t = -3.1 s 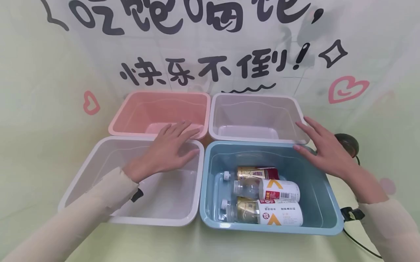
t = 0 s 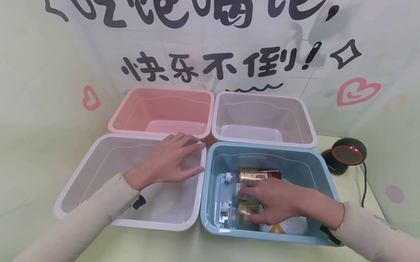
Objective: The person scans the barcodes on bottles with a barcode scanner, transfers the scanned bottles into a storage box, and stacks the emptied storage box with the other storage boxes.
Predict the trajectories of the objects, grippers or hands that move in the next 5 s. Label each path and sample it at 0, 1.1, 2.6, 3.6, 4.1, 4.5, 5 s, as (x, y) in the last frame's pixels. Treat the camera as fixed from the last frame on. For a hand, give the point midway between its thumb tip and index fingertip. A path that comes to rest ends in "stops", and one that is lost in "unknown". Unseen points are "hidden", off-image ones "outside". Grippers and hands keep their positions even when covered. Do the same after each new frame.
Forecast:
clear bottle with white label and yellow V: (270, 221) (270, 219) (271, 201) (307, 179) (322, 173) (333, 171) (349, 166)
right hand: (236, 210) (240, 220) (238, 194) (277, 168) (299, 162) (312, 157) (334, 148)

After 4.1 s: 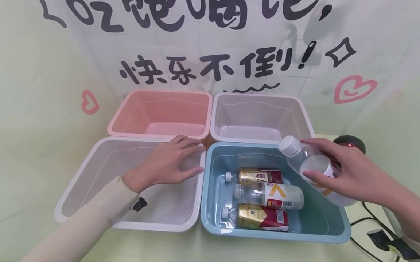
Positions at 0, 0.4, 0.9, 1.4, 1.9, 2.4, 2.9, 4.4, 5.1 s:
clear bottle with white label and yellow V: (319, 171) (330, 168) (346, 163) (359, 160) (361, 163) (363, 165) (360, 162) (356, 161) (355, 159)
right hand: (296, 160) (309, 156) (331, 145) (347, 145) (355, 147) (365, 151) (360, 152) (359, 149) (355, 150)

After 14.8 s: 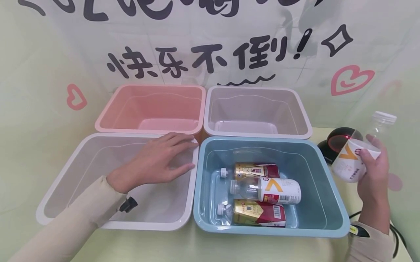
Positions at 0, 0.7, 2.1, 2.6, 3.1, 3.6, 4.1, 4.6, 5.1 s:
clear bottle with white label and yellow V: (361, 148) (358, 147) (351, 149) (351, 148) (345, 146) (348, 135) (340, 123) (329, 111) (310, 103)
right hand: (357, 143) (352, 143) (345, 146) (346, 145) (340, 141) (342, 129) (332, 118) (320, 107) (300, 99)

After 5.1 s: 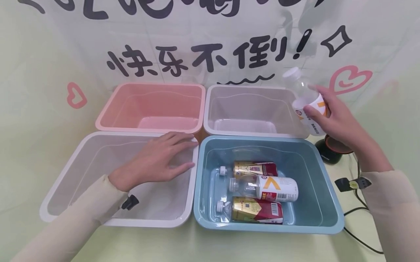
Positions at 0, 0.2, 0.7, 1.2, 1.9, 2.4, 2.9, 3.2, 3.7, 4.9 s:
clear bottle with white label and yellow V: (308, 103) (299, 101) (279, 103) (267, 104) (260, 106) (255, 109) (252, 126) stops
right hand: (299, 100) (291, 98) (272, 101) (260, 104) (253, 106) (249, 108) (249, 111) (251, 116) (252, 125) (233, 170)

